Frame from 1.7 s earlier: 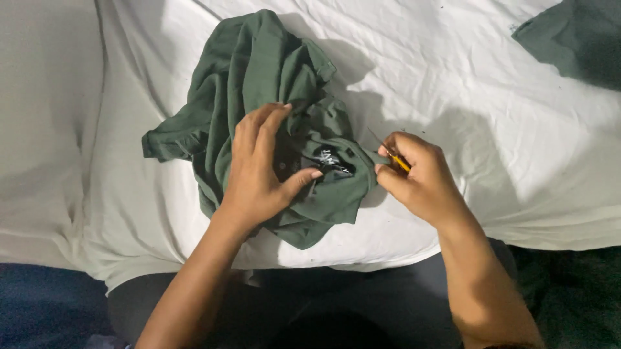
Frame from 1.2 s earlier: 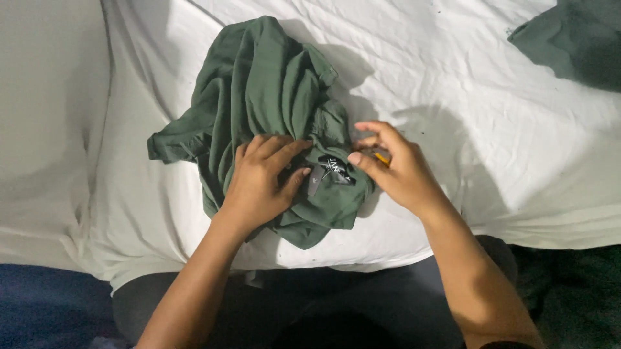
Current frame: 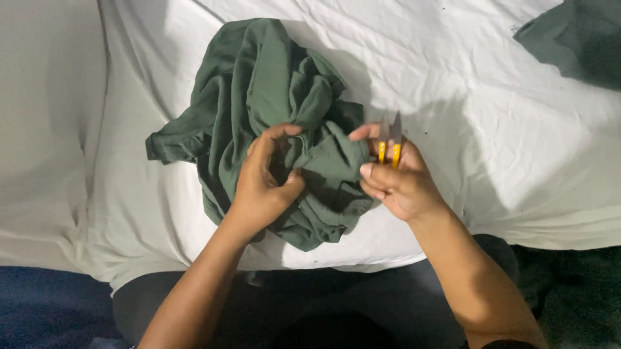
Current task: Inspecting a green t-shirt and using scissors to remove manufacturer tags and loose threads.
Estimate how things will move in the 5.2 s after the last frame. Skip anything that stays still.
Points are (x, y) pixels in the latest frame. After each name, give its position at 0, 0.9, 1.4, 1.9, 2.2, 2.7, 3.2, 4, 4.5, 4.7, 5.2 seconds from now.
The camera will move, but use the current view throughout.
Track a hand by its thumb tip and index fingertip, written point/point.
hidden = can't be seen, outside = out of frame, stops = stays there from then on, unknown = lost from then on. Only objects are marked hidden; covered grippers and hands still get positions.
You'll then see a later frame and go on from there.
green t-shirt: (277, 118) (282, 134) (284, 137) (276, 155) (276, 161) (281, 160) (283, 157) (280, 158) (244, 160) (248, 161) (259, 157)
yellow-handled thread snips: (390, 147) (395, 177) (355, 170) (358, 213) (368, 175) (429, 136) (394, 140) (416, 172) (357, 163) (414, 135) (369, 179)
left hand: (296, 175)/(297, 130) (277, 152)/(260, 130) (256, 156)/(273, 124) (230, 135)/(226, 122) (252, 142)/(255, 148) (356, 243)/(357, 232) (332, 222)/(335, 210) (304, 174)/(300, 195) (84, 134)/(85, 124) (105, 135)/(55, 114) (241, 212)/(237, 155)
right hand: (359, 171)/(354, 136) (376, 178)/(371, 171) (339, 164)/(332, 142) (344, 219)/(346, 215) (349, 184)/(345, 180) (389, 130)/(407, 133) (370, 137)/(375, 128) (382, 164)/(374, 162) (349, 169)/(346, 145) (393, 128)/(397, 115) (338, 182)/(340, 153)

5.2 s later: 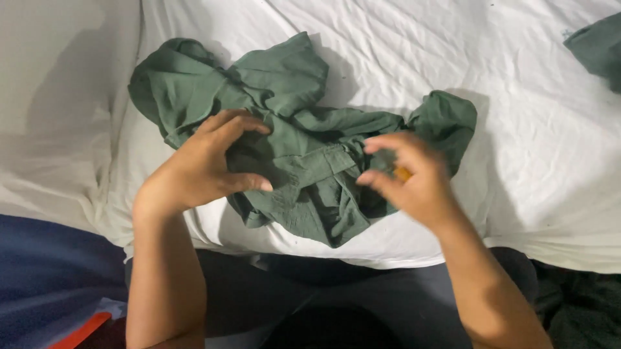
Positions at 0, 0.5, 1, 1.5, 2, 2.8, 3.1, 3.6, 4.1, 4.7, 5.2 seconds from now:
green t-shirt: (291, 138) (295, 138) (285, 129) stops
yellow-handled thread snips: (401, 173) (371, 185) (375, 179) (370, 171) (362, 183) (368, 180) (362, 184) (358, 186) (364, 181) (360, 185) (365, 180)
left hand: (267, 191)/(268, 133) (303, 190)/(297, 128) (331, 175)/(327, 165) (325, 173)/(328, 172) (328, 182)/(330, 175) (328, 185)/(332, 179) (328, 189)/(331, 185) stops
right hand: (367, 173)/(374, 143) (348, 183)/(355, 177) (349, 183)/(355, 175) (358, 180)/(351, 155) (353, 189)/(347, 163) (359, 188)/(352, 162) (355, 193)/(347, 167) (352, 193)/(342, 171) (357, 188)/(348, 168) (353, 192)/(344, 172) (355, 190)/(348, 167)

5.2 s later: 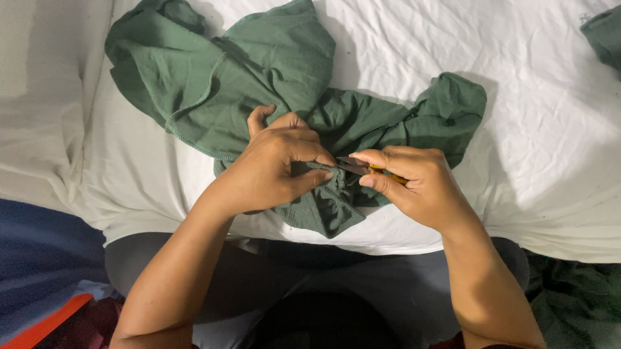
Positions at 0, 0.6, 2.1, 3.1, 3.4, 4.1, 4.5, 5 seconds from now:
green t-shirt: (285, 105) (294, 114) (332, 69) (340, 18) (379, 26) (316, 15) (328, 37) (327, 76)
yellow-handled thread snips: (372, 169) (428, 139) outside (547, 156) outside (376, 125) (415, 219) (495, 243)
left hand: (330, 178)/(333, 174) (256, 78)/(255, 67) unknown
right hand: (360, 179)/(353, 154) (394, 135)/(401, 129) outside (513, 136)/(506, 135) outside (365, 129)/(365, 119) (403, 220)/(403, 216) (369, 118)/(378, 91)

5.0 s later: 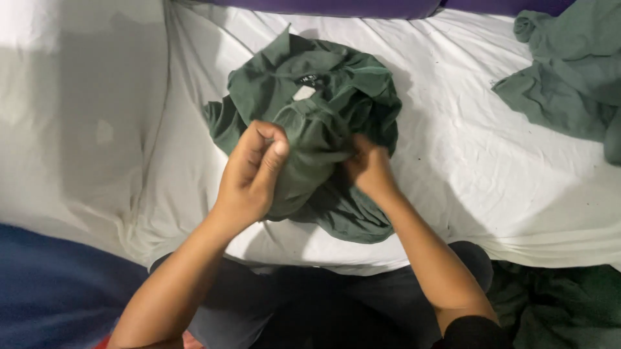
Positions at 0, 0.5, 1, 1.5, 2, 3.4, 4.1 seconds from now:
green t-shirt: (310, 136) (334, 189) (319, 127) (306, 133) (329, 121) (326, 151) (335, 160)
yellow-handled thread snips: (437, 236) (518, 245) (428, 108) (389, 160) (460, 141) (360, 162) (441, 143)
left hand: (287, 154)/(285, 137) (242, 229)/(248, 225) (254, 89)/(251, 71) (291, 187)/(294, 156) (268, 84)/(274, 82) (315, 228)/(325, 223) (306, 136)/(304, 132)
right hand: (346, 160)/(349, 141) (478, 248)/(473, 226) (400, 98)/(411, 91) (368, 156)/(384, 156) (429, 146)/(442, 132) (346, 166)/(361, 153) (434, 117)/(430, 137)

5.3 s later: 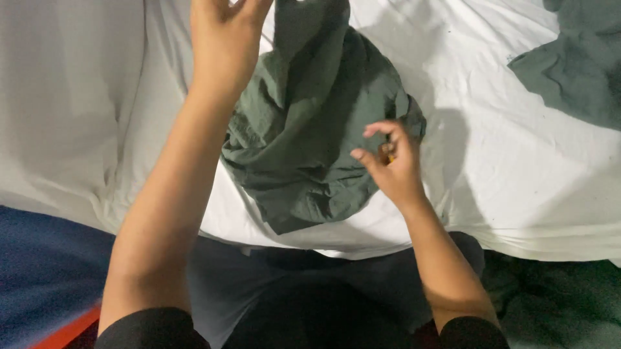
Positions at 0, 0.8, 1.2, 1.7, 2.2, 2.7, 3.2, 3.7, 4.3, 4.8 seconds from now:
green t-shirt: (320, 126) (318, 124) (317, 124) (321, 114) (329, 114) (333, 118) (333, 120) (338, 119) (337, 117) (342, 114)
yellow-handled thread snips: (388, 152) (323, 133) (384, 140) (399, 132) (377, 133) (394, 136) (374, 158) (390, 128) (338, 156) (385, 156)
left hand: outside (287, 160)/(285, 148) (259, 116)/(254, 113) (245, 105)/(230, 100) (257, 140)/(250, 115) (308, 164)/(306, 154) (301, 140)/(288, 102) (284, 120)/(283, 110) (287, 125)/(305, 129) (337, 184)/(338, 130)
right hand: (352, 152)/(369, 129) (303, 136)/(312, 135) (369, 142)/(380, 139) (375, 122)/(393, 115) (357, 129)/(361, 117) (377, 119)/(374, 122) (338, 157)/(346, 151) (373, 122)/(373, 120) (335, 161)/(338, 153) (359, 154)/(357, 151)

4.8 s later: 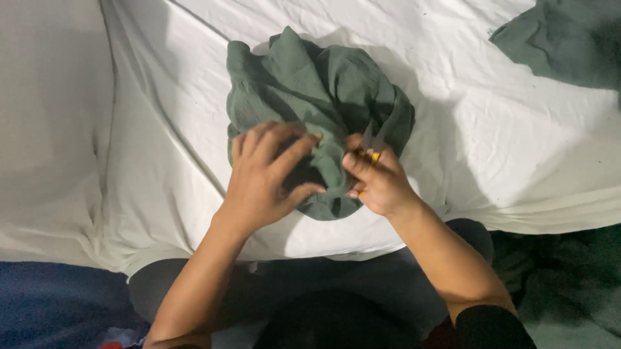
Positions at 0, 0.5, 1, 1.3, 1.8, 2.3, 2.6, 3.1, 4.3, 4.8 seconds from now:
green t-shirt: (320, 116) (259, 127) (257, 133) (260, 140) (258, 139) (254, 142) (251, 143) (253, 144) (248, 149) (251, 145)
yellow-handled thread snips: (373, 153) (384, 112) (377, 124) (373, 132) (364, 148) (364, 145) (364, 143) (403, 130) (359, 143) (366, 144)
left hand: (326, 191)/(318, 135) (61, 129)/(52, 135) (266, 151)/(258, 121) (262, 143)/(258, 135) (273, 164)/(264, 147) (272, 171)/(266, 143) (275, 181)/(261, 159) (251, 166)/(234, 141) (243, 139)/(258, 140) (299, 183)/(292, 172)
right hand: (346, 155)/(343, 152) (363, 116)/(391, 83) (303, 191)/(289, 181) (328, 152)/(322, 137) (330, 142)/(334, 113) (324, 162)/(330, 162) (340, 135)/(348, 138) (385, 112)/(382, 109) (331, 141)/(339, 132) (347, 130)/(347, 141)

